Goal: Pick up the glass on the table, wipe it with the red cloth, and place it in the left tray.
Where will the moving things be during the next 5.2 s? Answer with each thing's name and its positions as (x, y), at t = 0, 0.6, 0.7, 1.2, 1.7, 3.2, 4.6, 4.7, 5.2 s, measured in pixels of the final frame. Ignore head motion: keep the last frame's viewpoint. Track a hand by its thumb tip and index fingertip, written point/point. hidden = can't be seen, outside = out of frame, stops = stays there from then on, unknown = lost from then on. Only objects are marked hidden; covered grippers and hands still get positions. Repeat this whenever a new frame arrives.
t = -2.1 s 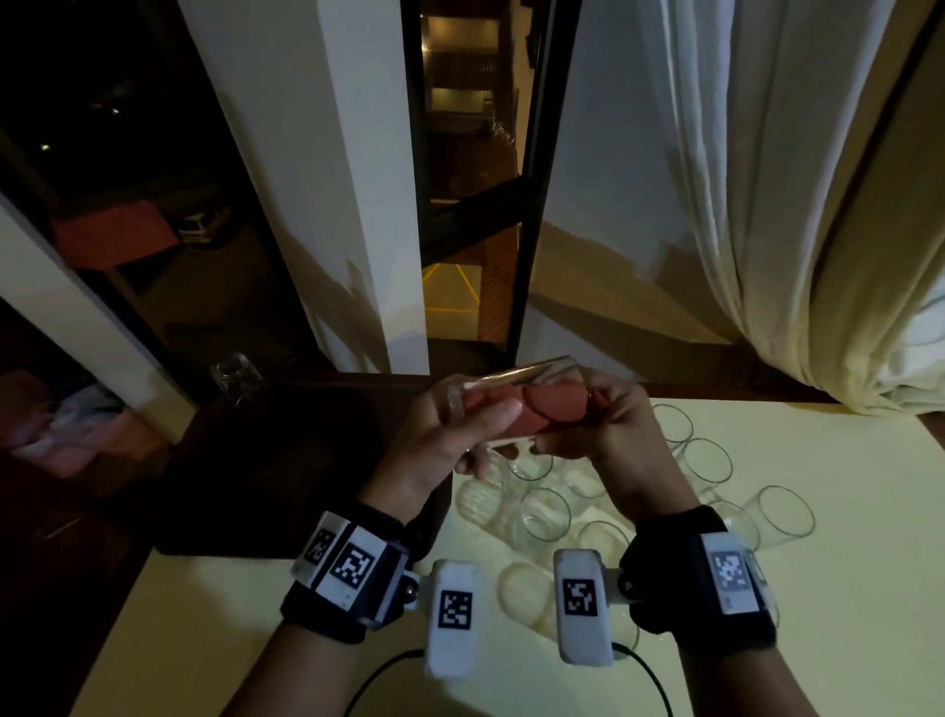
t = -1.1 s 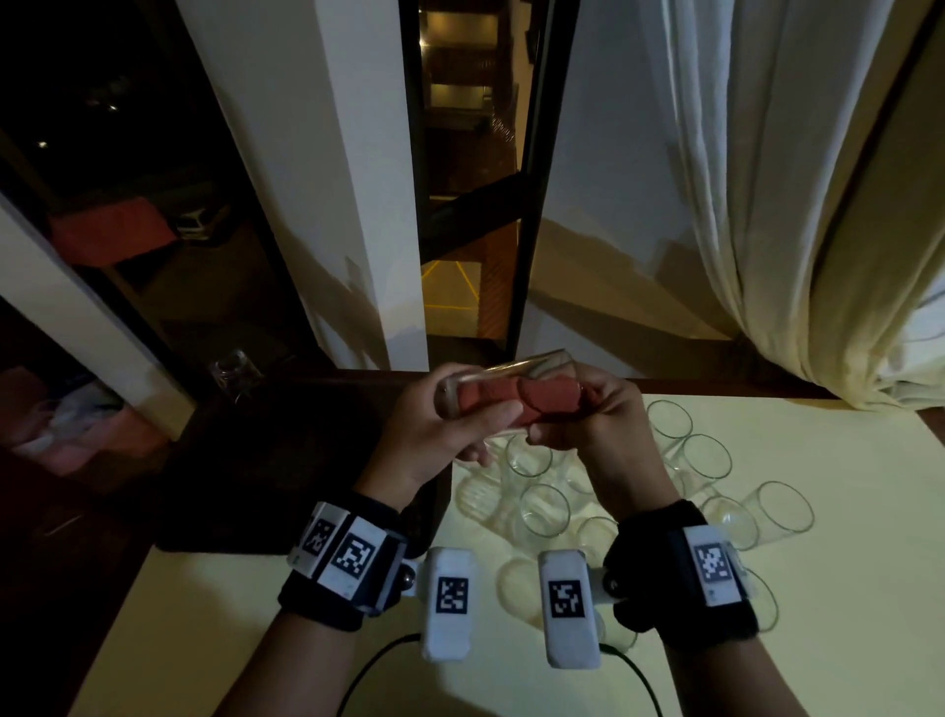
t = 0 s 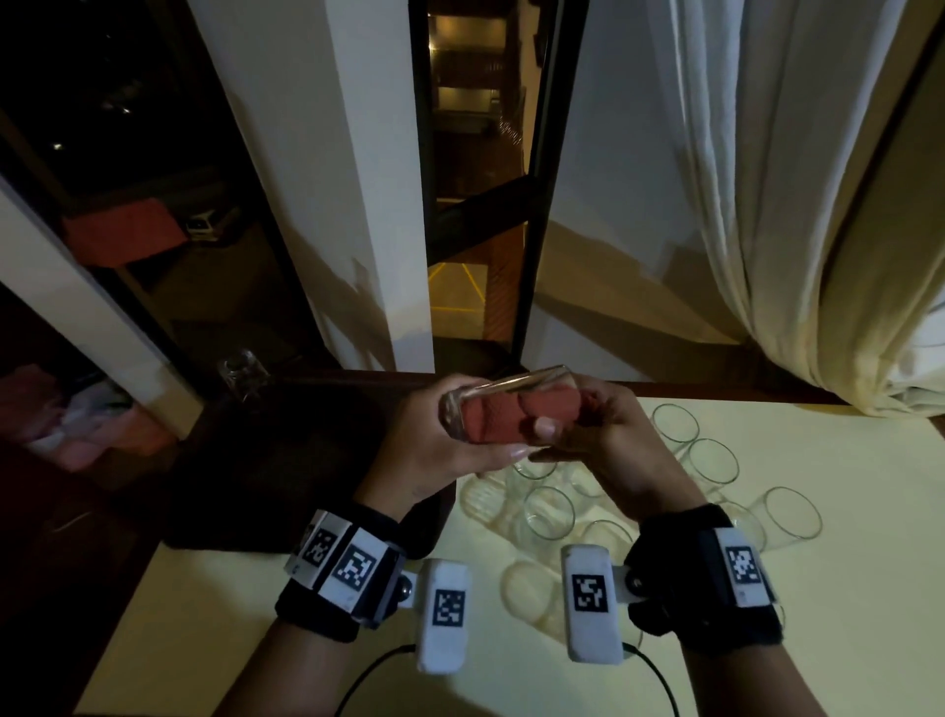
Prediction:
clear drinking glass: (511, 405) (523, 402) (530, 408) (510, 400) (526, 405) (532, 420) (471, 433) (440, 444) (256, 487)
red cloth: (529, 412) (540, 409) (546, 411) (527, 406) (543, 406) (545, 425) (499, 435) (488, 445) (432, 443)
left hand: (524, 456)/(499, 391) (537, 450)/(512, 377) (544, 456)/(518, 374) (521, 453)/(498, 367) (531, 453)/(520, 368) (540, 472)/(532, 379) (487, 467)/(473, 411) (458, 478)/(443, 419) (268, 495)/(247, 464)
right hand: (534, 433)/(530, 403) (542, 434)/(544, 402) (549, 430)/(541, 398) (528, 431)/(523, 394) (538, 433)/(531, 391) (545, 460)/(546, 419) (505, 473)/(501, 431) (497, 467)/(499, 437) (441, 444)/(450, 428)

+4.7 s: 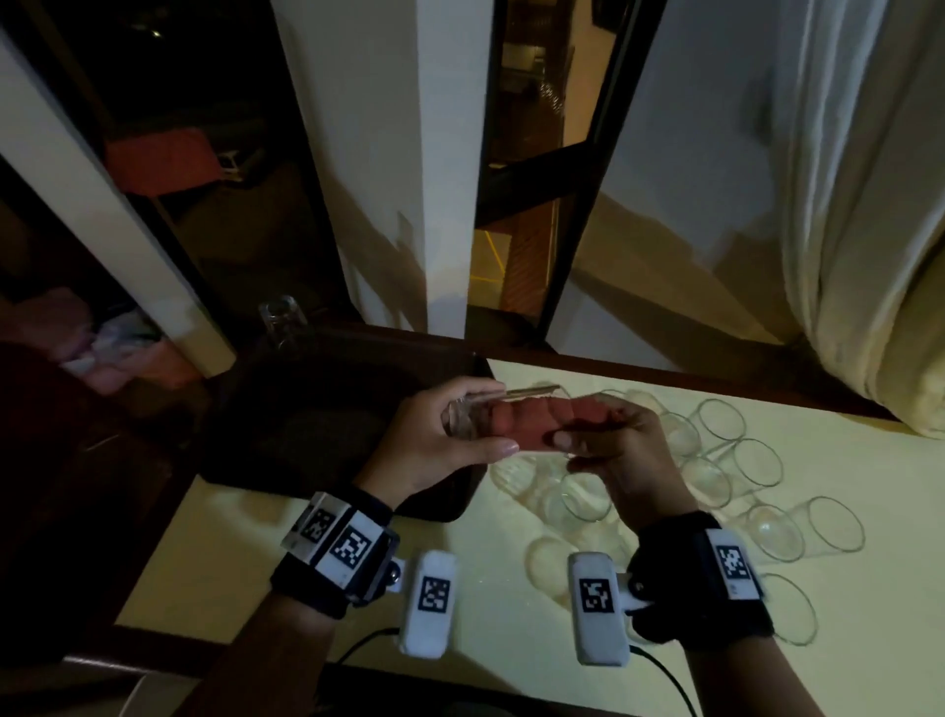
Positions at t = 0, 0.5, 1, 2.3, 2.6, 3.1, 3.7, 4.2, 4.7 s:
clear drinking glass: (506, 415) (302, 436) (249, 352) (245, 335) (256, 343) (277, 358) stops
red cloth: (546, 421) (481, 412) (422, 399) (491, 428) (512, 426) (680, 450) (706, 467) (677, 444) (604, 424)
clear drinking glass: (577, 501) (577, 501) (577, 501) (577, 501) (577, 501) (577, 501) (582, 497) (580, 483) (556, 418)
left hand: (516, 452)/(504, 390) (310, 444)/(289, 411) (281, 389)/(261, 362) (293, 366)/(242, 329) (319, 365)/(300, 337) (534, 491)/(532, 452) (592, 528)/(563, 462) (580, 481)/(557, 435) (540, 367)/(555, 369)
right hand: (553, 445)/(558, 415) (491, 414)/(501, 399) (435, 399)/(440, 385) (504, 425)/(507, 415) (527, 425)/(533, 414) (705, 457)/(711, 447) (738, 465)/(741, 457) (700, 452)/(706, 441) (631, 402)/(597, 408)

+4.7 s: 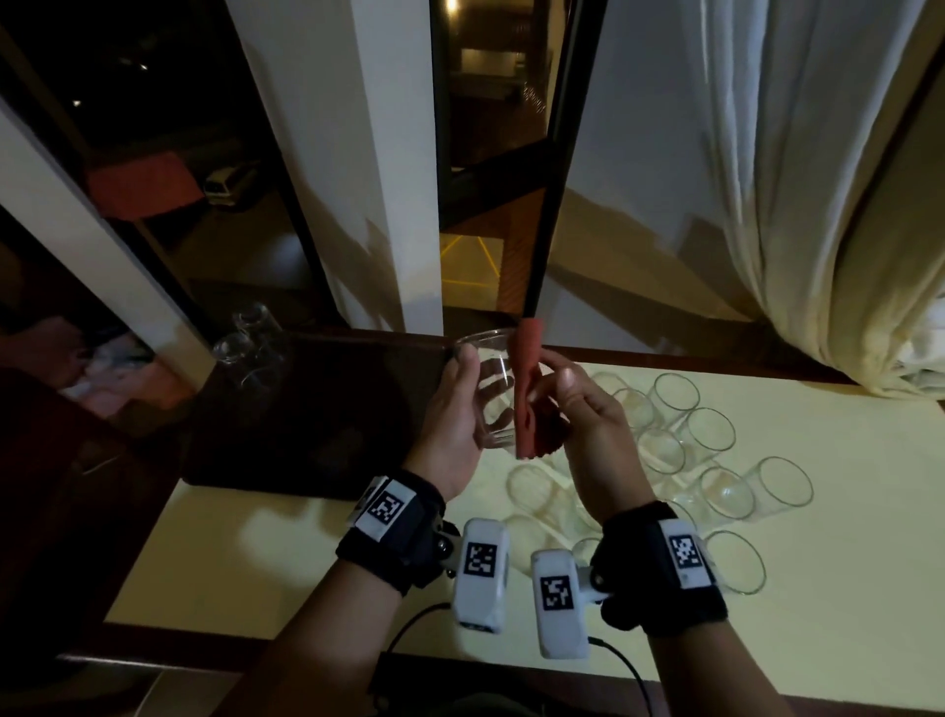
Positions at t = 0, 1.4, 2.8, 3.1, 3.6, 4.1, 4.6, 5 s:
red cloth: (530, 390) (572, 392) (576, 391) (568, 392) (577, 385) (573, 390) (574, 385) (582, 381)
clear drinking glass: (490, 389) (544, 386) (560, 393) (552, 394) (556, 383) (556, 393) (556, 389) (565, 384)
left hand: (470, 343)/(496, 347) (555, 356)/(556, 351) (560, 358)/(555, 333) (561, 355)/(565, 347) (579, 350)/(560, 336) (563, 359)/(566, 360) (563, 361)/(564, 356) (570, 355)/(578, 344)
right hand: (549, 367)/(526, 377) (524, 442)/(544, 365) (546, 426)/(554, 356) (547, 434)/(541, 365) (554, 431)/(549, 352) (550, 431)/(545, 370) (547, 431)/(547, 369) (558, 425)/(550, 361)

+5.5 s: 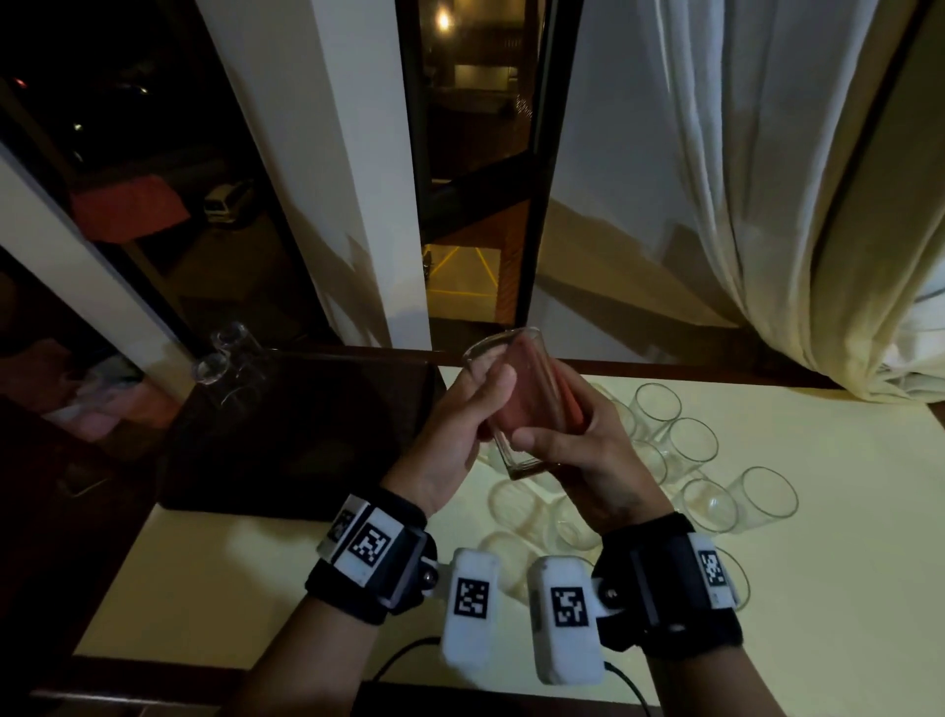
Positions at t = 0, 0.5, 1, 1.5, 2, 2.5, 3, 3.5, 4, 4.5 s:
red cloth: (542, 396) (535, 405) (532, 411) (523, 416) (530, 409) (531, 403) (541, 409) (530, 408) (530, 407) (539, 413)
clear drinking glass: (517, 401) (510, 411) (507, 423) (496, 427) (502, 416) (507, 407) (519, 405) (506, 409) (510, 404) (519, 405)
left hand: (516, 367)/(533, 348) (507, 373)/(519, 362) (518, 380)/(524, 379) (502, 389)/(512, 385) (517, 383)/(518, 365) (524, 375)/(533, 365) (521, 362)/(541, 368) (502, 371)/(523, 367) (517, 366)/(526, 370) (528, 372)/(528, 372)
right hand: (514, 443)/(513, 365) (501, 456)/(503, 380) (488, 468)/(498, 392) (482, 478)/(498, 381) (486, 468)/(496, 382) (494, 457)/(501, 372) (526, 457)/(509, 382) (503, 458)/(499, 382) (507, 454)/(499, 379) (521, 452)/(509, 387)

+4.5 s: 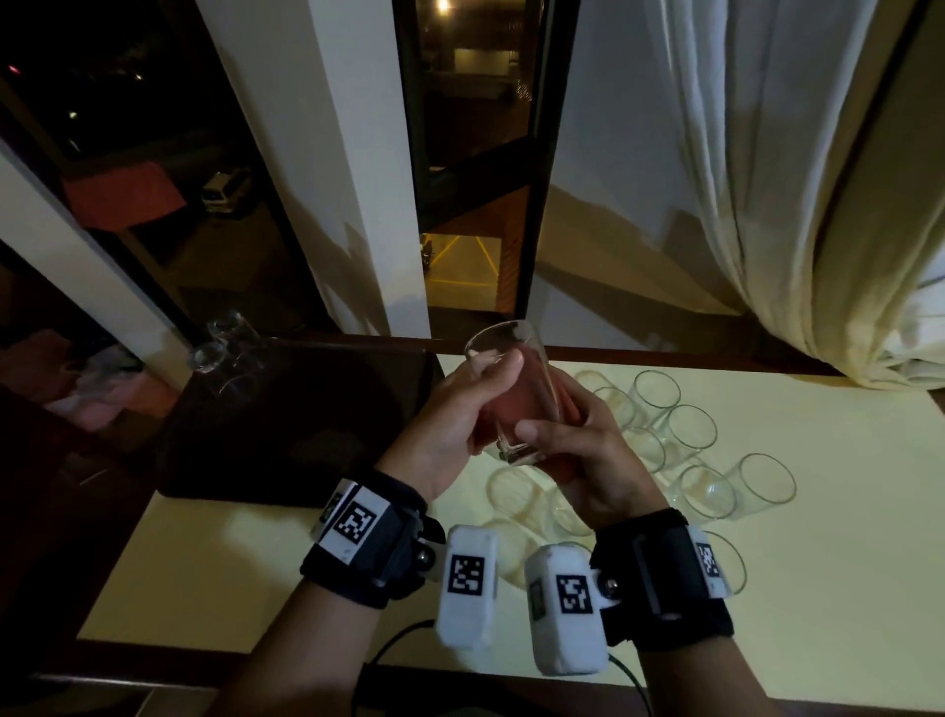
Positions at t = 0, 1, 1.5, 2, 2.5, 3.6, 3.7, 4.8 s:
red cloth: (534, 398) (534, 381) (523, 393) (515, 394) (524, 409) (574, 375) (548, 379) (560, 385)
clear drinking glass: (515, 390) (513, 383) (498, 399) (494, 397) (496, 393) (493, 386) stops
left hand: (524, 357)/(525, 358) (511, 346)/(527, 344) (497, 348)/(506, 351) (497, 345)/(502, 340) (520, 381)/(502, 362) (496, 432)/(464, 356) (492, 421)/(462, 352) (510, 416)/(473, 349)
right hand: (516, 437)/(505, 373) (504, 423)/(505, 349) (484, 448)/(499, 352) (480, 450)/(487, 355) (483, 469)/(490, 380) (563, 421)/(545, 347) (543, 429)/(528, 340) (559, 434)/(535, 348)

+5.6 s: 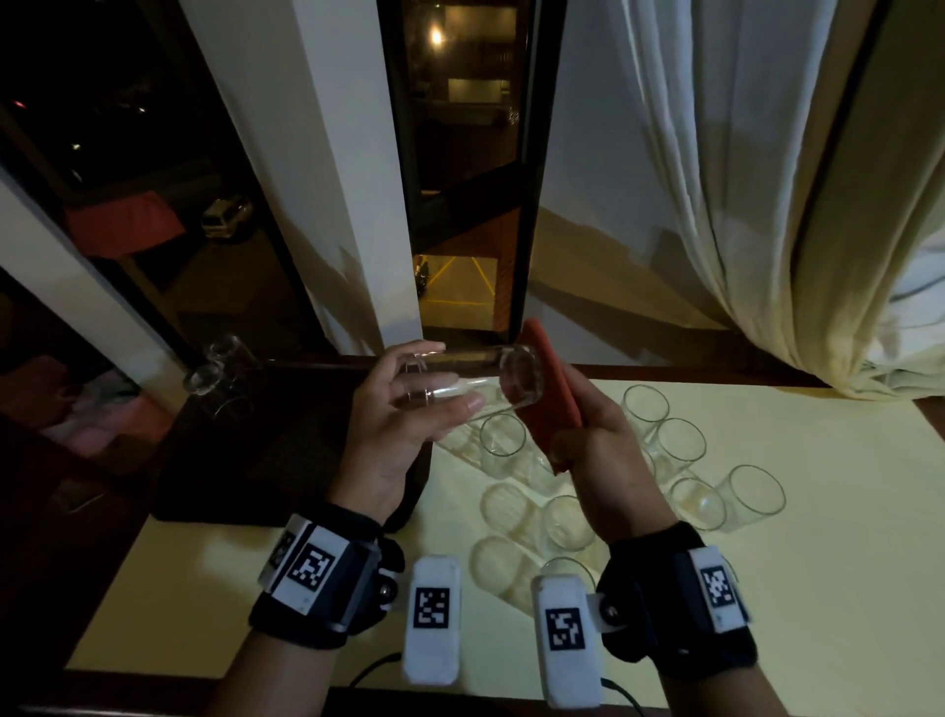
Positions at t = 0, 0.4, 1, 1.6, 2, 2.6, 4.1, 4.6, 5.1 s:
red cloth: (549, 395) (541, 395) (551, 391) (544, 408) (550, 384) (527, 418) (568, 383) (501, 391) (509, 406)
clear drinking glass: (472, 380) (474, 380) (473, 374) (505, 392) (512, 412) (482, 412) (422, 393) (442, 386) (451, 389)
left hand: (483, 407)/(445, 344) (477, 410)/(445, 349) (479, 402)/(444, 341) (513, 437)/(471, 370) (521, 460)/(491, 392) (516, 437)/(489, 385) (436, 421)/(407, 369) (456, 422)/(424, 364) (470, 422)/(437, 362)
right hand: (545, 438)/(521, 351) (548, 449)/(510, 364) (560, 446)/(517, 362) (537, 388)/(534, 367) (511, 412)/(534, 368) (552, 360)/(503, 371) (606, 364)/(593, 346) (516, 391)/(505, 357) (528, 434)/(504, 383)

